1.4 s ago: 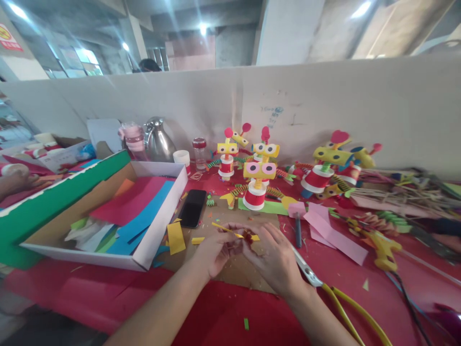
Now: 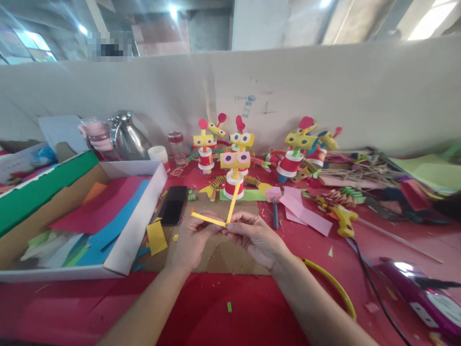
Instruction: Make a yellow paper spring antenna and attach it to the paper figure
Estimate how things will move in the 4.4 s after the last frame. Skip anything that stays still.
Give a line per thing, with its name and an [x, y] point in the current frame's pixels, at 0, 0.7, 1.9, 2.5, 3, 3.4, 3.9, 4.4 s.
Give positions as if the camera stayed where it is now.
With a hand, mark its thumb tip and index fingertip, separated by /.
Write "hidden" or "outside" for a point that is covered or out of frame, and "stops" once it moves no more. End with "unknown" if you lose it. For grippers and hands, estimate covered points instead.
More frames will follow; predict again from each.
left hand: [222, 224]/[224, 223] [224, 228]/[219, 224] [227, 228]/[222, 223] [223, 223]/[217, 218] [223, 226]/[220, 218] [221, 225]/[217, 218] [221, 225]/[217, 218] [222, 223]/[220, 214]
right hand: [227, 227]/[231, 223] [226, 228]/[227, 224] [226, 227]/[222, 222] [226, 228]/[221, 216] [229, 223]/[221, 224] [227, 226]/[218, 226] stops

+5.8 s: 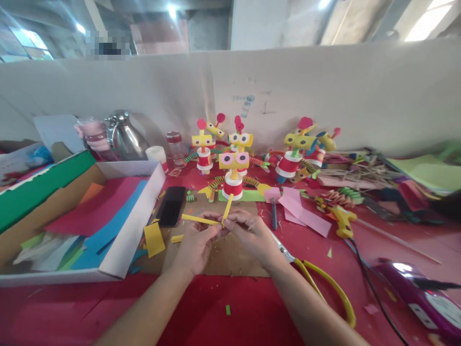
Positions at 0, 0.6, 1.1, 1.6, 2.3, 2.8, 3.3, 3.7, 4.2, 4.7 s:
left hand: [223, 224]/[219, 217] [221, 222]/[217, 221] [221, 223]/[217, 221] [222, 223]/[217, 221] [222, 225]/[216, 221] [218, 223]/[213, 218] [218, 229]/[215, 219] [218, 229]/[214, 218] [220, 234]/[217, 220] [220, 224]/[216, 216]
right hand: [225, 221]/[217, 222] [225, 221]/[221, 217] [226, 222]/[220, 217] [226, 222]/[222, 217] [223, 226]/[216, 222] [223, 222]/[217, 219] [225, 228]/[214, 231] [225, 228]/[217, 233] [222, 230]/[214, 234] [225, 223]/[218, 225]

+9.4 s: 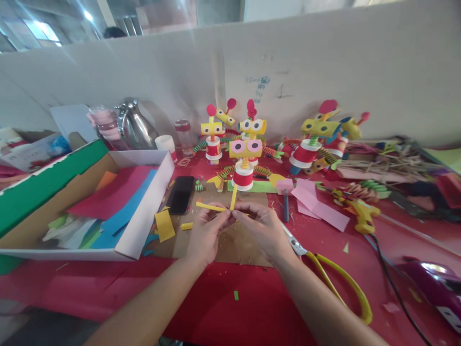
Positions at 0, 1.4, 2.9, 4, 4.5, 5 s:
right hand: [235, 211]/[231, 208] [235, 210]/[228, 203] [232, 213]/[227, 206] [236, 209]/[229, 201] [235, 213]/[227, 205] [233, 214]/[222, 206]

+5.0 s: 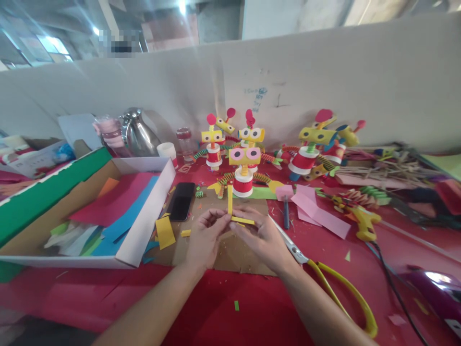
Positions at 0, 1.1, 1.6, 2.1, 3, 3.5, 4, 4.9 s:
right hand: [232, 221]/[221, 213] [234, 223]/[224, 226] [232, 223]/[226, 220] [233, 223]/[227, 216] [235, 221]/[225, 219] [234, 218]/[226, 210] stops

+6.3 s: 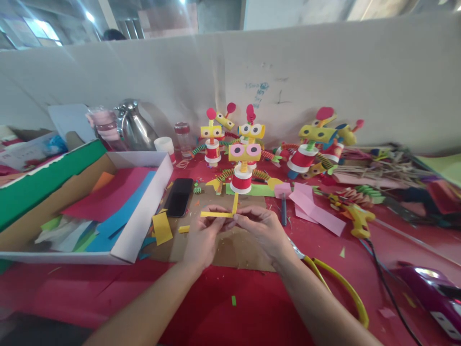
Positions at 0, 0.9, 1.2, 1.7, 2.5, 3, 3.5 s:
right hand: [235, 215]/[232, 215] [233, 215]/[225, 210] [232, 220]/[227, 216] [232, 218]/[226, 210] [231, 217]/[225, 206] [235, 213]/[227, 207] [235, 218]/[229, 214]

